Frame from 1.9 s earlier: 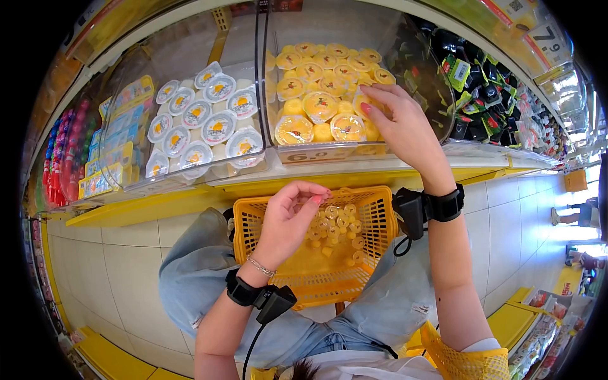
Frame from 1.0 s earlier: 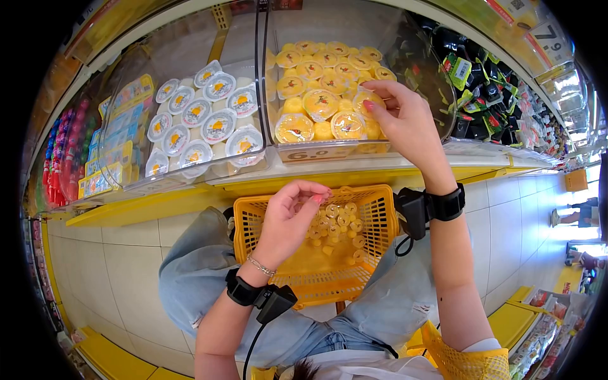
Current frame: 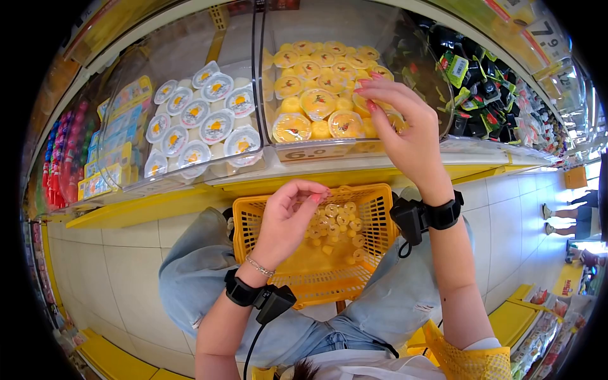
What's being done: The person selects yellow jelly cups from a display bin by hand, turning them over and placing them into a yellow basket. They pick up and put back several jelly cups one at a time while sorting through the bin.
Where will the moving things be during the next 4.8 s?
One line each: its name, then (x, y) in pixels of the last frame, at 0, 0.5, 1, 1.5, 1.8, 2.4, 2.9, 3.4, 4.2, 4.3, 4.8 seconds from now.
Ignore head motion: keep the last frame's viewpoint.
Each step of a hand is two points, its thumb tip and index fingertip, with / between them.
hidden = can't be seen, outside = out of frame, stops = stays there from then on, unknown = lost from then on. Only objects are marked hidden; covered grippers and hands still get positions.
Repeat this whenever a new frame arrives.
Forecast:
left hand: (319, 198)/(323, 189) (312, 194)/(319, 185) (319, 191)/(325, 184) (317, 193)/(325, 186) (315, 191)/(321, 184) (312, 192)/(319, 184) (313, 190)/(319, 185) (316, 193)/(323, 187) (332, 219)/(335, 200) (334, 222)/(338, 201) (337, 227)/(339, 190)
right hand: (376, 106)/(365, 92) (350, 216)/(331, 207) (346, 232)/(335, 224) (346, 230)/(337, 224) (351, 236)/(348, 228) (356, 246)/(353, 234) (354, 255)/(355, 254) (338, 259)/(337, 261) (318, 233)/(316, 228) (324, 230)/(321, 225) (348, 223)/(339, 216)

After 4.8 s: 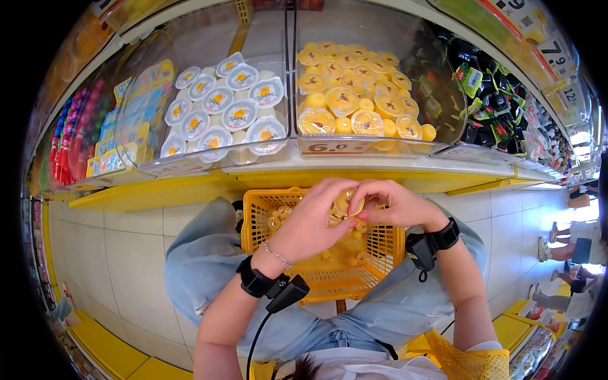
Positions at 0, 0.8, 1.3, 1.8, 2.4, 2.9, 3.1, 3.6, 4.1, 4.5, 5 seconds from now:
yellow jelly cup: (348, 202) (350, 172) (351, 173) (344, 175) (352, 166) (409, 101) (417, 95) (415, 100) (407, 106) stops
left hand: (352, 221)/(357, 184) (347, 196)/(343, 156) (351, 197)/(342, 155) (339, 189)/(352, 181) (332, 180)/(350, 181) (338, 184)/(352, 188) stops
right hand: (362, 218)/(354, 211) (361, 193)/(351, 152) (360, 187)/(358, 149) (351, 185)/(354, 158) (356, 181)/(358, 153) (406, 106)/(415, 88) (414, 98)/(421, 82) (415, 105)/(413, 91) (412, 106)/(408, 100) (416, 104)/(408, 96) (419, 110)/(403, 99)

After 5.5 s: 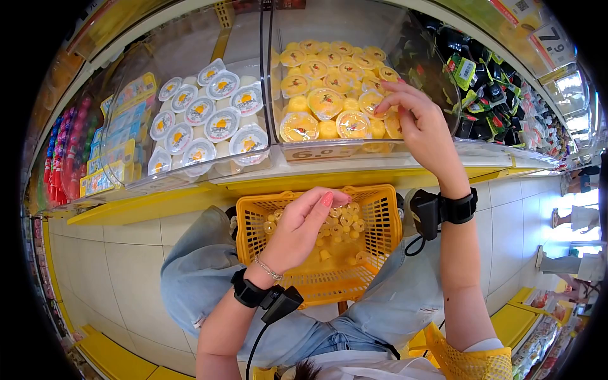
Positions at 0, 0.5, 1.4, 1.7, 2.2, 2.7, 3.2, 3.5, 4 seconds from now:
left hand: (330, 198)/(344, 202) (331, 197)/(345, 201) (330, 198)/(344, 201) (332, 199)/(345, 203) (334, 201)/(346, 198) (326, 200)/(332, 188) (330, 202)/(337, 194) stops
right hand: (405, 109)/(387, 108) (401, 109)/(387, 107) (420, 114)/(401, 103) (425, 146)/(402, 140) (371, 210)/(351, 206) (342, 229)/(325, 220) (335, 246)/(325, 240) (336, 258)/(327, 254) (337, 268)/(325, 262)

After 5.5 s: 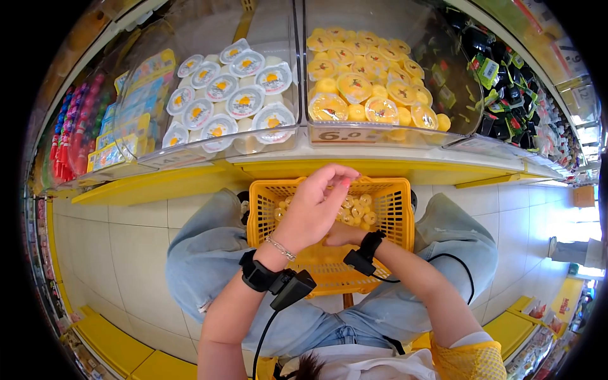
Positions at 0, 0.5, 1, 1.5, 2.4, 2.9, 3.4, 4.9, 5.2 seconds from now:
left hand: (347, 184)/(355, 178) (333, 178)/(339, 170) (334, 179)/(340, 172) (335, 183)/(342, 175) (341, 186)/(346, 179) (344, 183)/(348, 178) (344, 181)/(348, 174) (355, 186)/(356, 173) (353, 182)/(352, 169)
right hand: (327, 242)/(307, 232) (326, 234)/(314, 222) (324, 233)/(314, 222) (331, 234)/(325, 223) (329, 247)/(322, 233) (332, 248)/(324, 242) (328, 240)/(316, 223) (377, 187)/(363, 178) (367, 184)/(361, 174)

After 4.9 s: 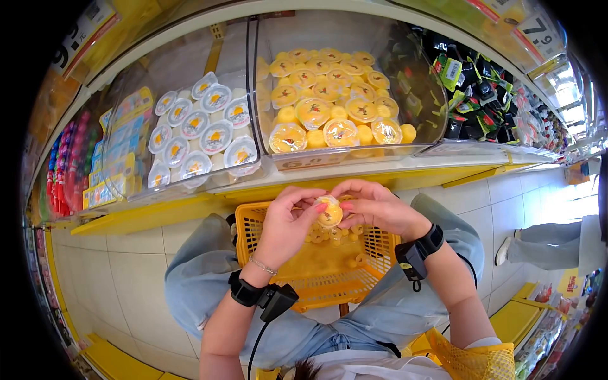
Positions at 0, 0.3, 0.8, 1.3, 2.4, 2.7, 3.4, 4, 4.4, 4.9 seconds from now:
yellow jelly cup: (328, 212) (332, 209) (375, 165) (415, 97) (396, 104) (397, 110) (399, 111) stops
left hand: (324, 207)/(324, 193) (321, 204)/(320, 191) (320, 205)/(324, 195) (321, 206)/(328, 198) (320, 210)/(326, 202) (326, 216)/(332, 210) (328, 216)/(334, 210) (322, 215)/(330, 209) (329, 218)/(336, 212) (322, 214)/(328, 208)
right hand: (343, 206)/(331, 198) (333, 205)/(328, 195) (387, 155)/(388, 142) (408, 104)/(420, 93) (395, 121)/(396, 102) (402, 126)/(402, 123) (410, 132)/(406, 121) (367, 121)/(361, 111) (372, 141)/(365, 131) (332, 270)/(340, 272)

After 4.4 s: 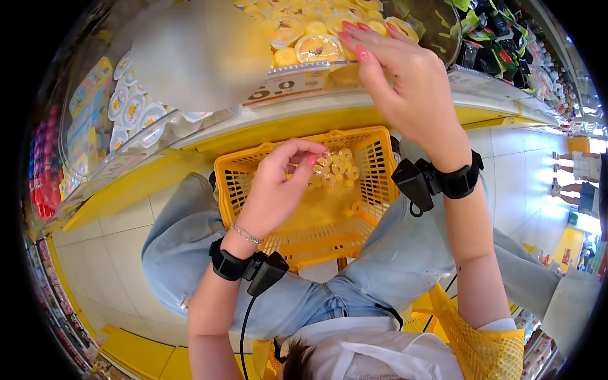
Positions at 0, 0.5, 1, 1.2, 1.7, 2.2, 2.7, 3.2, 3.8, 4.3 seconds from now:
left hand: (313, 161)/(322, 153) (303, 157)/(311, 149) (303, 153)/(313, 143) (309, 134)/(323, 123) (323, 133)/(345, 121) (301, 153)/(313, 138) (303, 133)/(311, 120) (304, 143)/(303, 127) (317, 144)/(320, 131) (309, 139)/(314, 128)
right hand: (363, 55)/(353, 44) (318, 229)/(329, 232) (310, 283)/(309, 284) (308, 285)/(308, 290) (297, 266)/(297, 269) (331, 193)/(312, 176) (301, 166)/(300, 164) (336, 196)/(339, 191) (328, 207)/(326, 203) (314, 215)/(308, 213)

